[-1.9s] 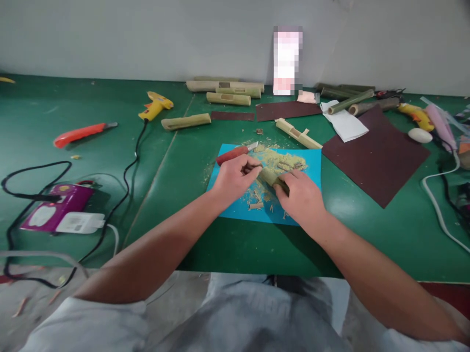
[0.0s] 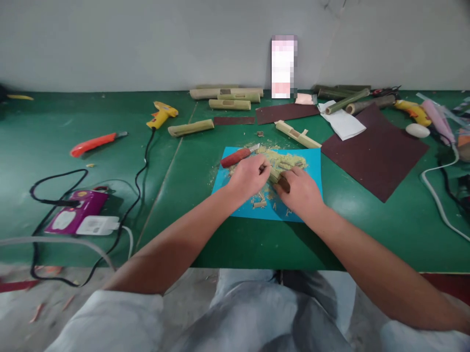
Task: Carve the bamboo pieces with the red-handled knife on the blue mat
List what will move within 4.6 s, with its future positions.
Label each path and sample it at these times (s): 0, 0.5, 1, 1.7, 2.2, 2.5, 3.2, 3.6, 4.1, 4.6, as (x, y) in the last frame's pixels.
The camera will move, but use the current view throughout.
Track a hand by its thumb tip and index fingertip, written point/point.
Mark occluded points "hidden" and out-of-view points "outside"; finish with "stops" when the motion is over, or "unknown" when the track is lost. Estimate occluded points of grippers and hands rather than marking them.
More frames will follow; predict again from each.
short green bamboo tube: (278, 179) (279, 181) (279, 179) (278, 180) (278, 179) (277, 179) (286, 180) (287, 180) stops
small folded piece of dark sandpaper: (262, 168) (260, 175) (264, 170) (262, 172) (259, 172) (258, 171) (267, 176) (272, 182) (271, 183) (260, 185)
left hand: (266, 170)/(265, 175) (266, 169)/(265, 175) (266, 170)/(264, 176) (268, 169)/(267, 172) (267, 172)/(271, 167) (268, 173)/(267, 172) (273, 175)/(276, 173) (276, 181)/(282, 180) (278, 182)/(284, 178) (276, 178)/(277, 182)
right hand: (278, 184)/(281, 184) (279, 184)/(281, 186) (278, 184)/(280, 186) (279, 183)/(280, 185) (279, 183)/(281, 185) (279, 184)/(281, 185) (280, 182)/(281, 175) (282, 181)/(283, 185) (284, 178)/(284, 186) (286, 182)/(281, 178)

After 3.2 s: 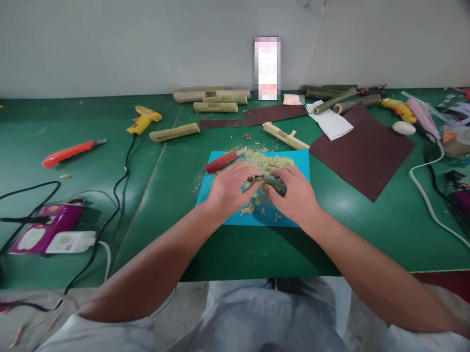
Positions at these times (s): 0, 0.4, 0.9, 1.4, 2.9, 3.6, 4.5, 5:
small folded piece of dark sandpaper: (252, 180) (257, 187) (256, 188) (244, 190) (241, 183) hidden hidden hidden
left hand: (258, 179)/(262, 177) (261, 185)/(268, 184) (263, 186)/(269, 182) (260, 183)/(262, 187) (252, 178)/(244, 190) (251, 177)/(241, 187) (254, 174)/(248, 181) (255, 177)/(248, 183)
right hand: (266, 185)/(268, 178) (266, 185)/(269, 189) (268, 182)/(269, 191) (270, 186)/(265, 182) (264, 192)/(268, 179) (268, 189)/(271, 188) stops

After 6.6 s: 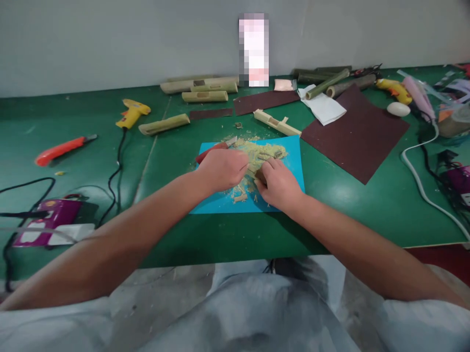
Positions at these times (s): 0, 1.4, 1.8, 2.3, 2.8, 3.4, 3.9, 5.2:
left hand: (249, 163)/(242, 168) (248, 166)/(244, 171) (246, 170)/(241, 174) (251, 168)/(247, 172) (252, 169)/(247, 175) stops

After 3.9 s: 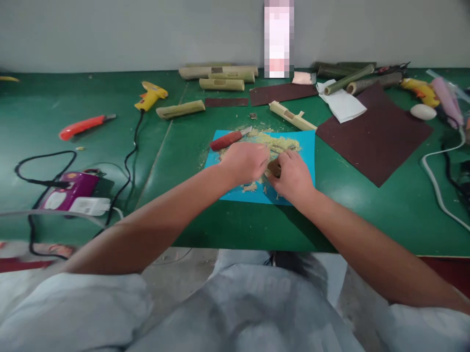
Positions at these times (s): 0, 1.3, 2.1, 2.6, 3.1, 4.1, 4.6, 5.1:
left hand: (265, 160)/(260, 164) (263, 160)/(257, 165) (260, 157)/(255, 163) (260, 159)/(255, 163) (261, 157)/(255, 162) (257, 154)/(245, 159) (254, 151)/(256, 150) (254, 155)/(258, 155)

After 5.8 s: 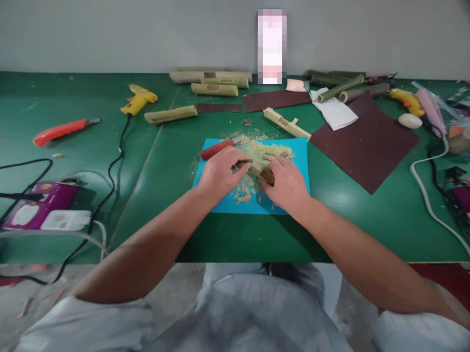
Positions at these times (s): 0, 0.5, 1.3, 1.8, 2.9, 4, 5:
left hand: (248, 163)/(251, 162) (247, 163)/(252, 160) (248, 165)/(249, 162) (246, 167)/(250, 165) (251, 160)/(253, 166) (248, 161)/(246, 170) (250, 166)/(249, 173)

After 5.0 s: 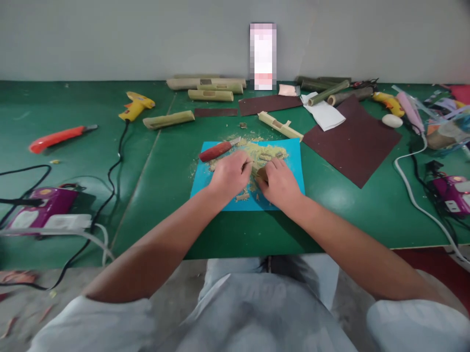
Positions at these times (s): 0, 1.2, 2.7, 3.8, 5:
small folded piece of dark sandpaper: (245, 166) (246, 173) (255, 166) (243, 165) (244, 166)
left hand: (247, 166)/(246, 172) (250, 166)/(249, 173) (255, 167)/(253, 175) (250, 166)/(252, 161) (249, 165)/(246, 172)

